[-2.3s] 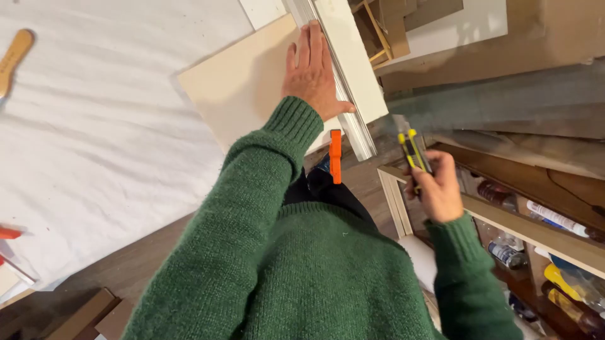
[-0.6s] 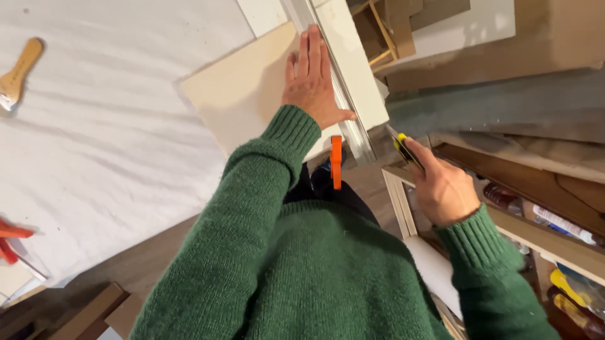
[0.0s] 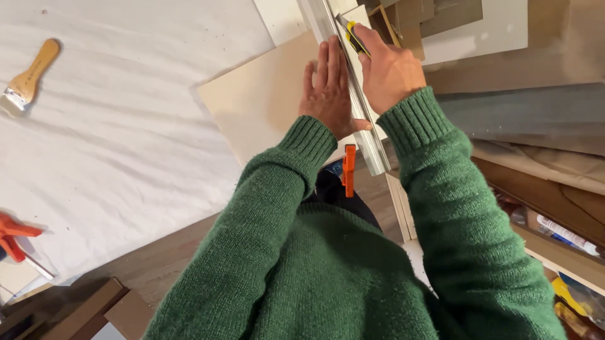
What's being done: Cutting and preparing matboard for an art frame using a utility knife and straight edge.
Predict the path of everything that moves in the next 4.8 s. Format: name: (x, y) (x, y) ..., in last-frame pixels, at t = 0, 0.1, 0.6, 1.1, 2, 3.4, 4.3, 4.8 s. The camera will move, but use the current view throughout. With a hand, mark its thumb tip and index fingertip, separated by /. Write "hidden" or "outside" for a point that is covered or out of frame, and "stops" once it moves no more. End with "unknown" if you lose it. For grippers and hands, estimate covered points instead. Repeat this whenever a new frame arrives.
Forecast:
yellow and black utility knife: (355, 38) (354, 37) (371, 85) (407, 174) (354, 33) (366, 41) (392, 134) (431, 155)
right hand: (362, 57)/(360, 24) (361, 55)/(357, 23) (382, 100)/(373, 78) (419, 193)/(410, 167) (359, 51)/(354, 21) (371, 58)/(371, 27) (399, 152)/(393, 127) (412, 170)/(427, 171)

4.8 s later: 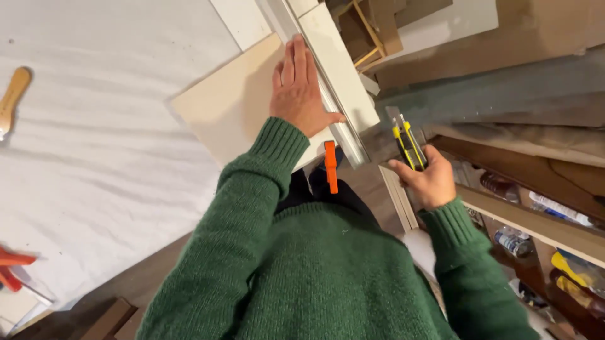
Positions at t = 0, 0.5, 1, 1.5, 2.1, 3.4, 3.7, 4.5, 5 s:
yellow and black utility knife: (408, 144) (394, 167) (368, 141) (356, 149) (270, 164) (379, 51) (386, 16) outside outside
aluminum straight edge: (321, 83) (302, 89) (290, 99) (293, 106) (187, 121) (95, 72) stops
small orange spring clamp: (331, 166) (331, 166) (317, 167) (314, 181) (101, 236) (89, 198) stops
white matboard with beige sheet: (257, 102) (255, 124) (255, 124) (255, 124) (255, 124) (284, 126) (287, 106) (290, 78) (288, 78)
left hand: (345, 119)/(301, 49) (325, 214)/(309, 194) (340, 175)/(328, 177) (328, 187)/(319, 187) (129, 229)/(116, 240) (245, 206)/(242, 200) (257, 193)/(254, 187) (332, 69)/(318, 32) (327, 57)/(307, 24)
right hand: (392, 161)/(408, 159) (377, 175)/(382, 173) (351, 157)/(357, 153) (343, 169)/(350, 161) (261, 188)/(272, 174) (357, 73)/(366, 67) (362, 42)/(373, 37) (355, 14)/(366, 12) (352, 14)/(361, 13)

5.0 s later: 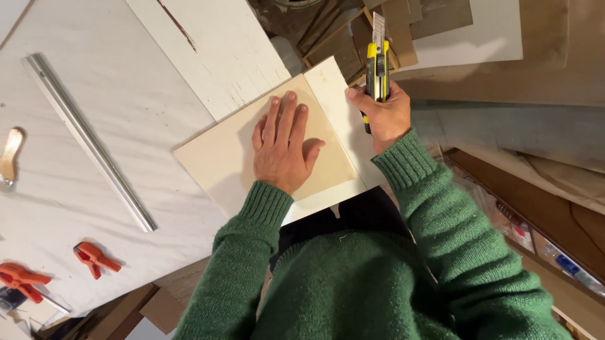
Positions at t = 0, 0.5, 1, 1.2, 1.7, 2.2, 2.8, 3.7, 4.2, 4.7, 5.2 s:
yellow and black utility knife: (376, 71) (335, 91) (418, 51) (357, 82) (328, 90) (320, 81) (346, 110) (331, 109) (338, 123) (358, 167) (368, 187)
white matboard with beige sheet: (284, 146) (277, 150) (279, 146) (281, 147) (277, 146) (274, 146) (288, 154) (282, 159) (281, 152) (284, 150) (284, 148)
left hand: (320, 138)/(301, 106) (320, 136)/(301, 104) (317, 135)/(300, 102) (318, 133)/(301, 102) (314, 134)/(298, 99) (312, 133)/(297, 98) (306, 60)/(296, 36) (317, 45)/(305, 43) (326, 33)/(316, 21) (337, 36)/(323, 23) (336, 28)/(320, 27)
right hand: (351, 92)/(362, 90) (327, 99)/(326, 97) (414, 67)/(408, 62) (364, 103)/(368, 64) (339, 110)/(331, 74) (332, 101)/(324, 66) (363, 132)/(350, 95) (348, 137)/(336, 96) (357, 146)/(345, 115) (368, 180)/(381, 160) (392, 218)/(377, 182)

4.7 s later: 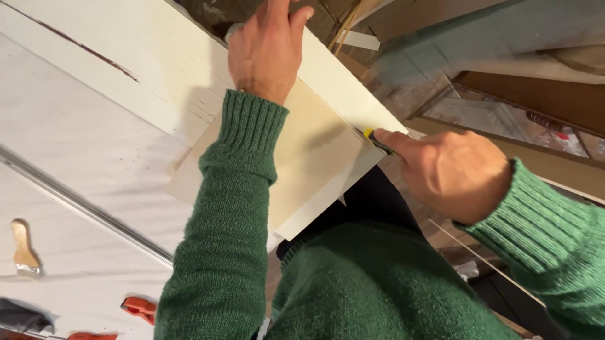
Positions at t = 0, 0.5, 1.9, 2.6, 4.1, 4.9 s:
yellow and black utility knife: (377, 141) (397, 156) (368, 39) (402, 107) (331, 295) (331, 284)
white matboard with beige sheet: (298, 146) (300, 146) (307, 154) (278, 195) (250, 286) (244, 291)
left hand: (308, 7)/outside outside/(287, 4) outside (351, 258)/(345, 253) (278, 263)/(280, 253) (276, 265)/(279, 255)
right hand: (393, 151)/(401, 125) (434, 181)/(405, 147) (363, 78)/(375, 68) (395, 147)/(382, 133) (343, 303)/(327, 290) (338, 292)/(329, 277)

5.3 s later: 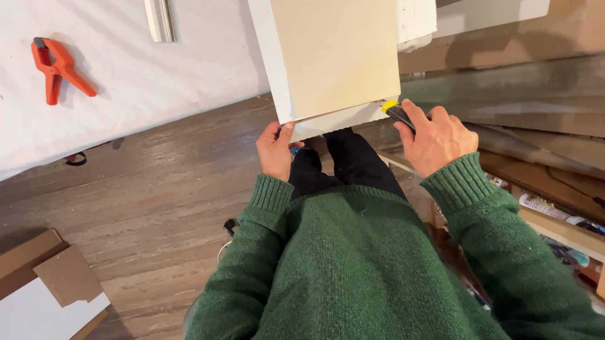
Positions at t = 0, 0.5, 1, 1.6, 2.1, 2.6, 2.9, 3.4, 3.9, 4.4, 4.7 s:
yellow and black utility knife: (398, 113) (402, 110) (413, 111) (420, 112) (423, 112) (425, 113) (500, 101) (457, 143) (439, 141) (434, 141) (445, 150)
white matboard with beige sheet: (331, 52) (333, 48) (340, 43) (340, 43) (343, 42) (345, 40) (312, 22) stops
narrow white matboard strip: (340, 119) (341, 118) (344, 117) (346, 117) (348, 116) (349, 117) (317, 113) (298, 151) (230, 185) (258, 228) (166, 174)
left hand: (289, 123)/(293, 120) (290, 121)/(295, 118) (292, 118)/(297, 115) (294, 118)/(300, 116) (297, 117)/(303, 115) (299, 118)/(304, 115) (258, 119)/(262, 113) (243, 144)/(246, 137) (204, 211)/(209, 207) (230, 238)/(238, 230) (165, 193)/(178, 183)
right hand: (398, 127)/(406, 103) (404, 124)/(410, 101) (414, 124)/(421, 103) (423, 124)/(429, 104) (426, 124)/(432, 103) (428, 124)/(434, 103) (502, 123)/(518, 104) (457, 147)/(469, 137) (440, 144)/(451, 139) (437, 145)/(451, 140) (447, 154)/(462, 149)

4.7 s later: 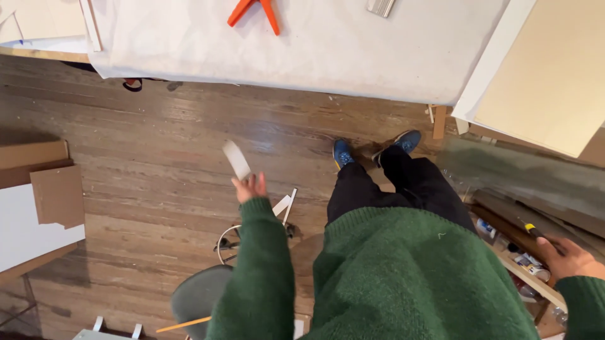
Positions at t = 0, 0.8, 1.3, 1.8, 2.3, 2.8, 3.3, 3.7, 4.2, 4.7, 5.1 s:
yellow and black utility knife: (537, 235) (558, 224) (358, 154) (287, 125) stops
white matboard with beige sheet: (539, 71) (539, 71) (539, 71) (539, 71) (517, 123) (537, 123) (557, 88) (528, 98) (519, 97) (515, 97) (511, 96)
left hand: (232, 179)/(243, 173) (326, 164)/(330, 174) (372, 157)/(361, 153) (323, 158)/(316, 156) (427, 187)/(420, 178) (406, 132)/(408, 121) (537, 18)/(540, 11) (540, 20)/(552, 12) (496, 10)/outside (484, 18)/(520, 2) (485, 20)/(518, 2)
right hand: (540, 240)/(551, 240) (566, 231)/(538, 237) (432, 212)/(429, 199) (555, 127)/(558, 116) (537, 67)/(547, 40) (546, 122)/(541, 104) (487, 163)/(483, 153) (473, 163)/(470, 159) (486, 165)/(489, 161) (481, 165)/(487, 161) (478, 164)/(483, 161)

